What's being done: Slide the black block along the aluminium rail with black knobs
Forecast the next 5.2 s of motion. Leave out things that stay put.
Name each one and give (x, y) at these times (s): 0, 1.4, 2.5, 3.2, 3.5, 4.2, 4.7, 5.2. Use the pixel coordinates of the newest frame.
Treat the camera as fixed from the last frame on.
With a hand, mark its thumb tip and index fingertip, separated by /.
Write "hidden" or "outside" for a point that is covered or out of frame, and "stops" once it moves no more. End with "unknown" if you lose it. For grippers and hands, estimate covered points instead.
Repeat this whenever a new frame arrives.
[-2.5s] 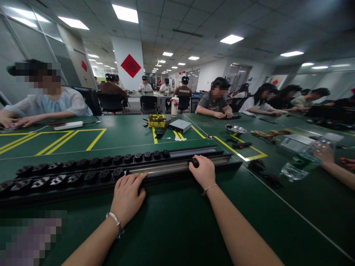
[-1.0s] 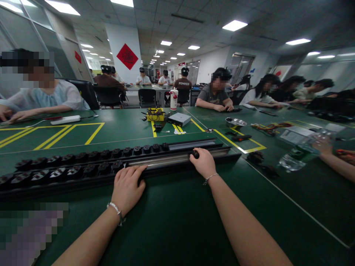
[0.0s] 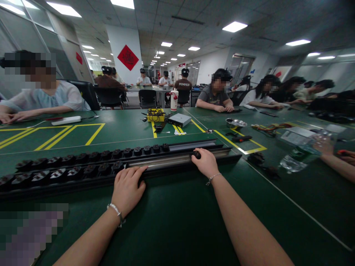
small black block: (197, 154) (198, 154) (201, 154) (202, 154) (202, 154) (203, 154) stops
right hand: (193, 156)/(193, 152) (195, 156)/(194, 152) (196, 155)/(196, 151) (197, 155)/(197, 151) (197, 155)/(197, 151) (198, 155)/(199, 151) stops

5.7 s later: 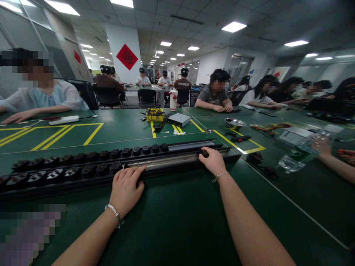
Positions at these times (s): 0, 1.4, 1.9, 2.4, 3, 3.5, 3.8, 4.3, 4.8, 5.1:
small black block: (205, 153) (208, 152) (209, 153) (210, 152) (210, 152) (211, 152) stops
right hand: (200, 154)/(200, 150) (203, 154)/(204, 150) (203, 154)/(204, 151) (205, 154)/(206, 150) (206, 154)/(206, 150) (207, 153)/(207, 147) stops

